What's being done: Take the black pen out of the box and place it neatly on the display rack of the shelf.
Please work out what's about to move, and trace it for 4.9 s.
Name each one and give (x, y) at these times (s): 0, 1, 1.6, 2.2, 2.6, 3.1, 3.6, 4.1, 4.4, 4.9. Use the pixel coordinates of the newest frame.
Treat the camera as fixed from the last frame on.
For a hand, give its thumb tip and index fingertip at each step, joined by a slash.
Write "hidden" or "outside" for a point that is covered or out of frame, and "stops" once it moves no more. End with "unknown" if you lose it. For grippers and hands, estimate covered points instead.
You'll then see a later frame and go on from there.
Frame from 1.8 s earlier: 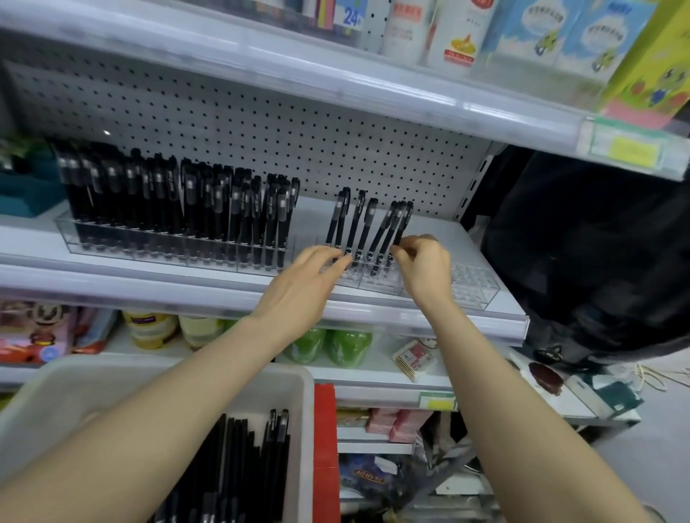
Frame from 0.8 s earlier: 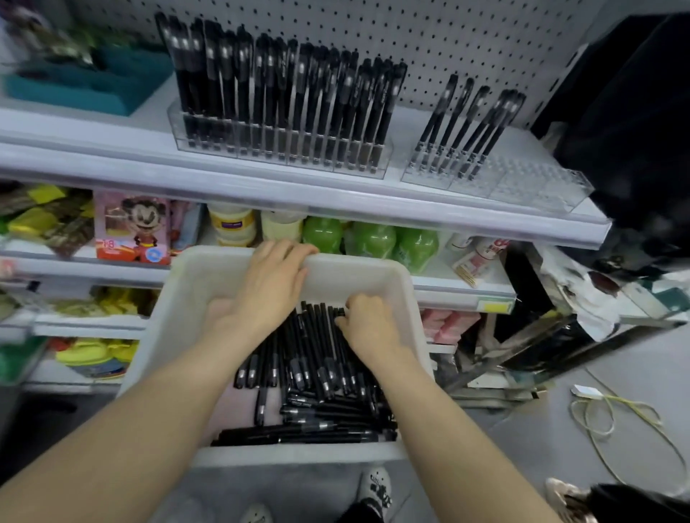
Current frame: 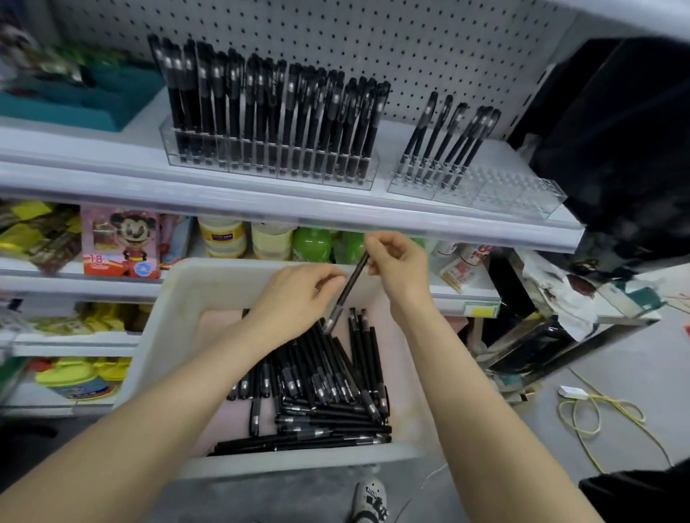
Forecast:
black gel pen: (347, 291) (536, 136) (487, 139) (486, 144) stops
black gel pen: hidden hidden hidden hidden hidden hidden hidden (367, 243) (405, 224) (465, 186)
left hand: (340, 278)/(345, 278) (409, 196)/(422, 160) (393, 202)/(421, 164) (391, 204)/(407, 169) (311, 260)/(316, 239) (294, 273)/(301, 260) (296, 277)/(305, 260) (349, 266)/(350, 258) (378, 229)/(376, 243) (460, 176)/(456, 164)
right hand: (370, 242)/(367, 241) (528, 144)/(527, 144) (481, 154)/(479, 158) (495, 157)/(494, 149) (408, 218)/(404, 212) (322, 331)/(333, 329) (313, 334)/(319, 337) (376, 231)/(377, 233) (424, 206)/(432, 200) (472, 193)/(471, 183)

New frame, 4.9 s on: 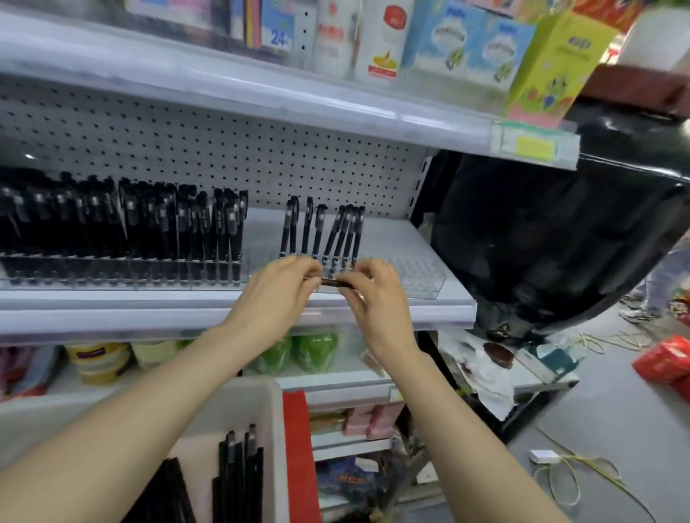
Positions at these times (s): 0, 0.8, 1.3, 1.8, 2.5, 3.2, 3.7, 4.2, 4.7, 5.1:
black gel pen: (332, 283) (366, 237) stops
black gel pen: hidden hidden hidden hidden (218, 483) (298, 363) (422, 231) (380, 240) stops
left hand: (320, 276)/(320, 262) (277, 301)/(308, 260) (278, 292)/(291, 255) (173, 375)/(179, 342) (148, 414)/(164, 378) (240, 342)/(252, 314) (302, 291)/(339, 254) (301, 293)/(342, 252) (296, 292)/(340, 248) (232, 340)/(246, 317)
right hand: (343, 287)/(342, 277) (368, 249)/(369, 249) (371, 251)/(371, 250) (276, 325)/(268, 322) (209, 465)/(224, 463) (299, 341)/(306, 338) (430, 222)/(432, 229) (380, 238)/(382, 245) (378, 240)/(382, 248) (357, 291)/(357, 280)

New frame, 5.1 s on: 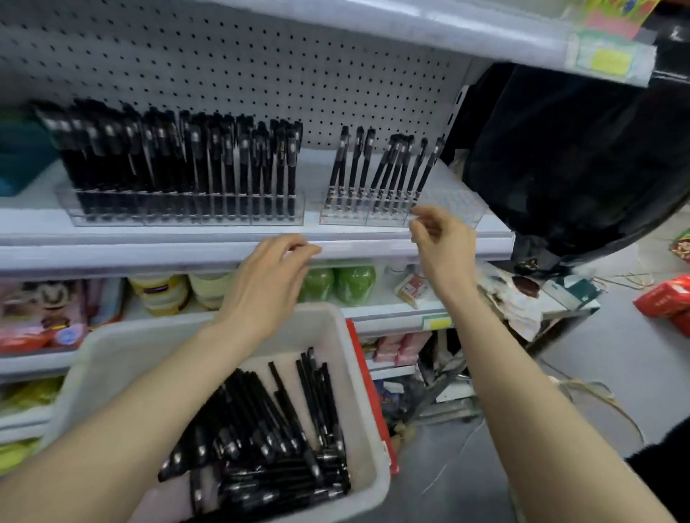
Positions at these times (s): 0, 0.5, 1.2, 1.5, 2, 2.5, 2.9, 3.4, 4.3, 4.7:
black gel pen: hidden (301, 399) (299, 356) (391, 260) (483, 160) (437, 171) stops
left hand: (300, 270)/(311, 248) (256, 339)/(266, 306) (258, 336)/(267, 309) (332, 253)/(338, 232) (351, 232)/(379, 194) (345, 231)/(381, 193) (345, 228)/(382, 187) (306, 268)/(330, 238) (234, 342)/(257, 304) (266, 326)/(286, 305)
right hand: (414, 222)/(412, 212) (311, 372)/(308, 377) (291, 339)/(300, 343) (389, 240)/(391, 246) (495, 148)/(491, 161) (435, 167)/(438, 176) (435, 171)/(439, 185) (415, 205)/(415, 198) (300, 386)/(298, 372) (302, 328)/(295, 321)

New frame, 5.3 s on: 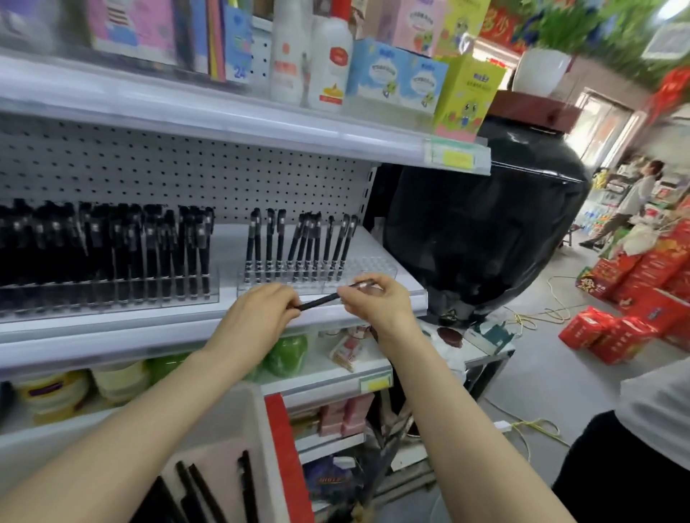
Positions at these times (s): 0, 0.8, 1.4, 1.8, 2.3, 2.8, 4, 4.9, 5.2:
black gel pen: (332, 298) (374, 227) (357, 242) stops
black gel pen: hidden hidden hidden hidden hidden hidden (296, 319) (366, 240) (364, 239)
left hand: (299, 310)/(297, 305) (306, 297)/(319, 265) (296, 304)/(317, 266) (283, 307)/(292, 277) (152, 422)/(157, 391) (149, 429)/(160, 390) (266, 350)/(266, 339) (290, 301)/(309, 263) (292, 299)/(309, 263)
right hand: (340, 291)/(356, 280) (378, 224)/(377, 219) (358, 245)/(356, 245) (372, 250)/(371, 242) (221, 399)/(217, 393) (212, 485)/(219, 474) (292, 325)/(304, 320) (366, 241)/(367, 245) (363, 242)/(364, 247)

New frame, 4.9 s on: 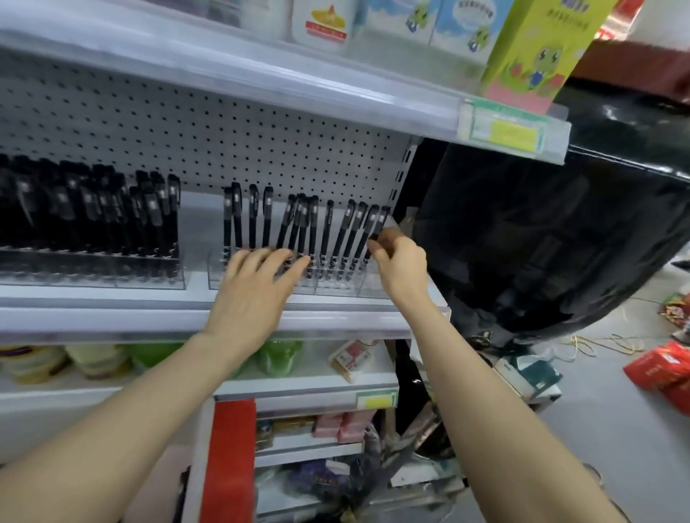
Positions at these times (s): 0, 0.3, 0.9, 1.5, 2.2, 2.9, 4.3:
black gel pen: hidden hidden hidden hidden hidden (101, 440) (338, 296)
pile of black gel pens: outside outside outside outside outside (150, 499) (150, 499)
left hand: (272, 299)/(299, 256) (274, 296)/(300, 255) (221, 323)/(230, 285) outside/(10, 391) outside/(10, 395) outside/(14, 394) (293, 310)/(301, 288)
right hand: (375, 237)/(377, 242) (372, 238)/(374, 244) (354, 271)/(355, 258) outside outside (97, 482)/(105, 473) (331, 302)/(332, 305)

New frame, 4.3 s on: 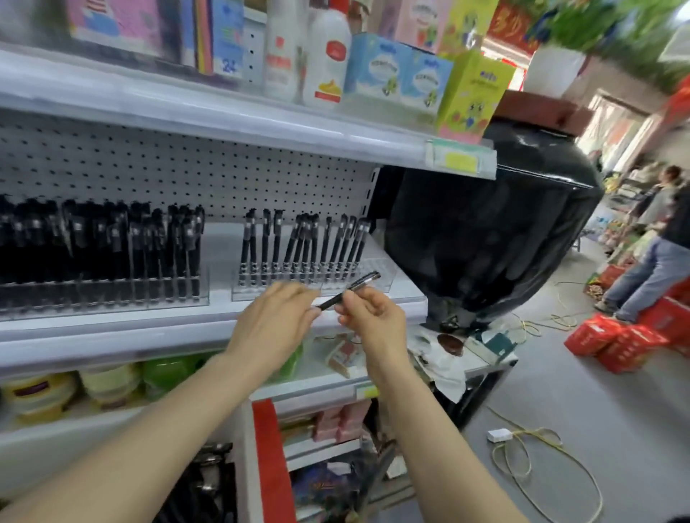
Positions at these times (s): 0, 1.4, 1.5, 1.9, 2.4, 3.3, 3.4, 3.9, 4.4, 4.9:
black gel pen: (347, 292) (373, 243) stops
black gel pen: hidden hidden hidden (150, 451) (137, 454) (201, 365) (241, 340) (395, 249) (382, 242) (382, 241)
left hand: (316, 306)/(318, 289) (275, 313)/(281, 276) (240, 334)/(245, 297) (102, 478)/(115, 439) (111, 492)/(124, 444) (166, 375)/(177, 360) (197, 366)/(209, 348) (300, 295)/(307, 262) (295, 303)/(303, 269) (295, 301)/(303, 267)
right hand: (346, 295)/(347, 298) (360, 261)/(369, 241) (323, 287)/(327, 271) (179, 457)/(178, 431) (157, 471)/(167, 456) (222, 365)/(237, 349) (248, 341)/(265, 329) (401, 246)/(398, 249) (380, 241)/(381, 239) (378, 251)/(379, 250)

